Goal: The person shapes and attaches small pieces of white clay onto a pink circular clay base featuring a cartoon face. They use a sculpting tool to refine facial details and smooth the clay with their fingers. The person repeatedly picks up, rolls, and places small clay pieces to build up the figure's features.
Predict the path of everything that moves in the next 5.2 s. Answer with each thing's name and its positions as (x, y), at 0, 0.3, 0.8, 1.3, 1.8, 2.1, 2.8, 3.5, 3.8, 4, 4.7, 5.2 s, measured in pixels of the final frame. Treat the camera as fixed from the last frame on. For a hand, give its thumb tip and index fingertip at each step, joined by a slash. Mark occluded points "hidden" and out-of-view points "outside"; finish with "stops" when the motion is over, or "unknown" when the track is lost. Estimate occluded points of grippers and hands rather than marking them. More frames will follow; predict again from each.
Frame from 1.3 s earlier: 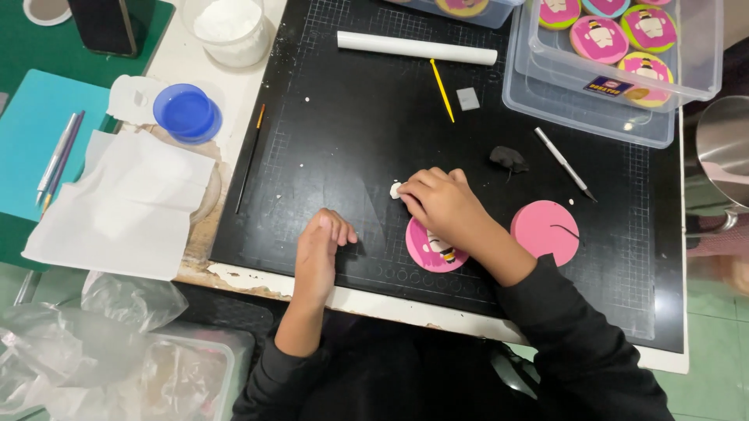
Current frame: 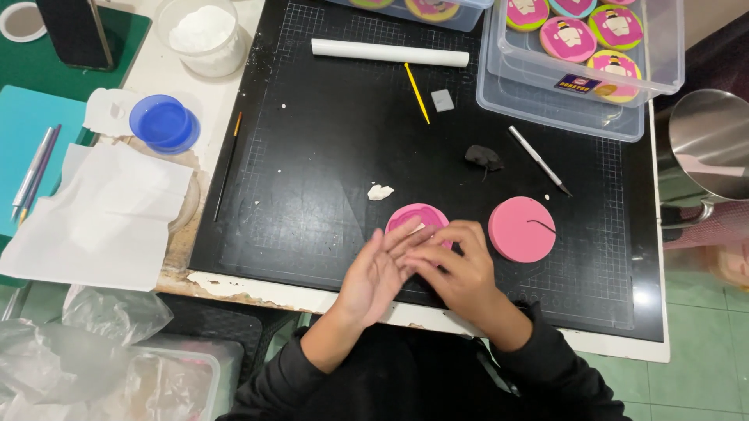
tiny white clay ball: hidden hidden (390, 277) (386, 278) (393, 273) (395, 272) (433, 235) (432, 232) hidden hidden hidden hidden
left hand: (378, 231)/(418, 219) (361, 223)/(403, 197) (355, 222)/(398, 197) (358, 220)/(400, 196) (352, 220)/(398, 197) (360, 219)/(401, 200) (297, 265)/(308, 230) (307, 266)/(320, 237) (305, 266)/(316, 238) stops
right hand: (411, 258)/(412, 249) (407, 321)/(394, 278) (414, 332)/(393, 278) (409, 328)/(390, 283) (406, 282)/(402, 261) (400, 272)/(401, 266) (440, 238)/(439, 233) (454, 247)/(437, 235) (455, 247)/(438, 232) (456, 249)/(440, 233) stops

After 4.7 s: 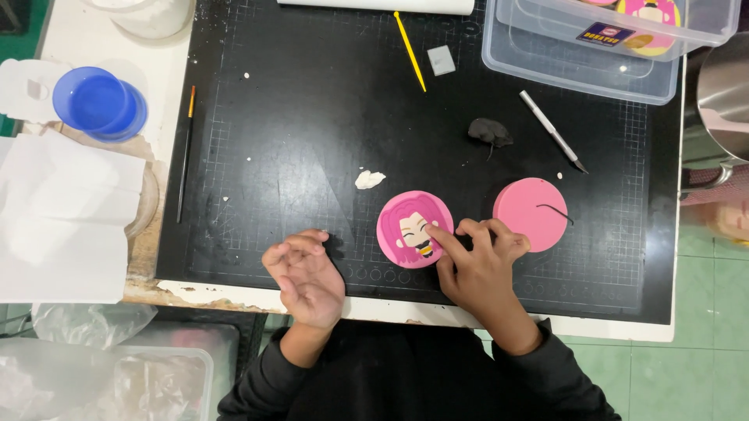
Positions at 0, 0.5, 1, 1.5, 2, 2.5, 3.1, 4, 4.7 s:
left hand: (278, 282)/(287, 250) (279, 283)/(287, 249) (278, 283)/(286, 249) (280, 284)/(287, 250) (278, 284)/(285, 252) (277, 284)/(283, 252) (276, 283)/(284, 251) (279, 286)/(288, 253) (388, 265)/(392, 255)
right hand: (451, 250)/(428, 230) (451, 254)/(429, 233) (455, 253)/(434, 233) (452, 255)/(430, 236) (453, 253)/(431, 231) (455, 252)/(433, 230) (456, 253)/(433, 233) (441, 265)/(411, 242) (441, 264)/(416, 242)

